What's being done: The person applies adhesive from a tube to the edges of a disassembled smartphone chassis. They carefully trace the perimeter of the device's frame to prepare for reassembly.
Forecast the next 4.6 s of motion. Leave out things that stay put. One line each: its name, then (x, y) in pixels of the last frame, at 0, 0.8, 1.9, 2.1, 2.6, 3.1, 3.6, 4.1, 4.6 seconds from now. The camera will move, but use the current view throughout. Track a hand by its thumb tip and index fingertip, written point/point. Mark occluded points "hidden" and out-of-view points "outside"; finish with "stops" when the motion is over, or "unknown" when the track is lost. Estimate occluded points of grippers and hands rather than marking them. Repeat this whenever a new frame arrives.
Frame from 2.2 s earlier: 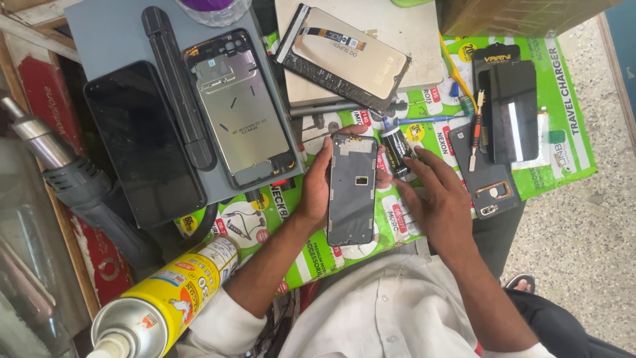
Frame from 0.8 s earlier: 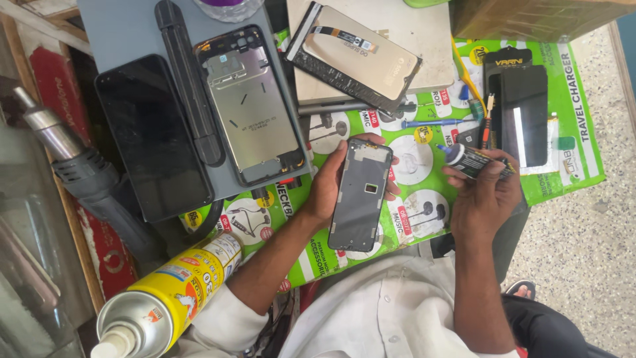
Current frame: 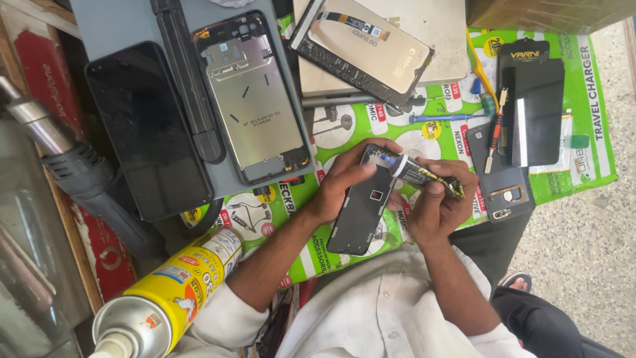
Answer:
black adhesive tube with blue nozzle: (421, 176) (416, 169) (413, 169) (412, 169) (413, 166) (411, 166) stops
left hand: (368, 163)/(394, 152) (358, 148)/(392, 151) stops
right hand: (434, 183)/(438, 170) (429, 172)/(433, 161) (424, 171)/(431, 163) (425, 171)/(430, 164) (423, 169)/(428, 161) stops

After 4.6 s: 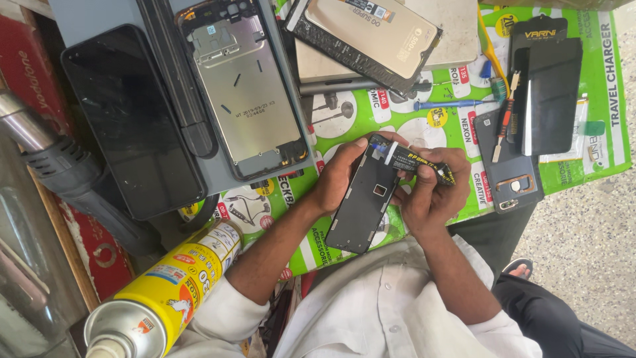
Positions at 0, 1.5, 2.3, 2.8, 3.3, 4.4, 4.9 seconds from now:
black adhesive tube with blue nozzle: (414, 162) (413, 167) (409, 174) (407, 175) (406, 175) (418, 149) (418, 149)
left hand: (362, 138)/(402, 141) (363, 139)/(403, 144) (364, 140)/(403, 145) (362, 139)/(401, 144) (361, 139)/(400, 143) (349, 143)/(393, 151) (349, 142)/(390, 149)
right hand: (428, 162)/(432, 156) (426, 166)/(430, 160) (424, 173)/(428, 165) (420, 174)/(425, 166) (419, 178)/(424, 169) (140, 277)/(138, 188) (150, 259)/(119, 192)

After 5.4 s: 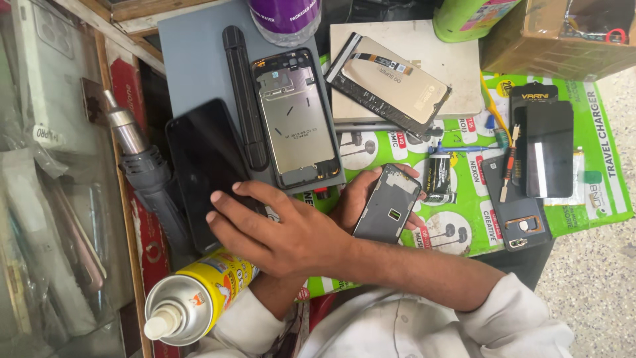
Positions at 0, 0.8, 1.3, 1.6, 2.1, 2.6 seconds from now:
black smartphone in a case: (213, 173) (154, 181) (186, 186) (210, 173) (197, 147) (193, 144)
right hand: (234, 228)/(216, 213) (265, 273)/(234, 256) (274, 281)/(238, 254) (254, 241)/(220, 228) (243, 229)/(205, 199) (456, 172)/(480, 144)

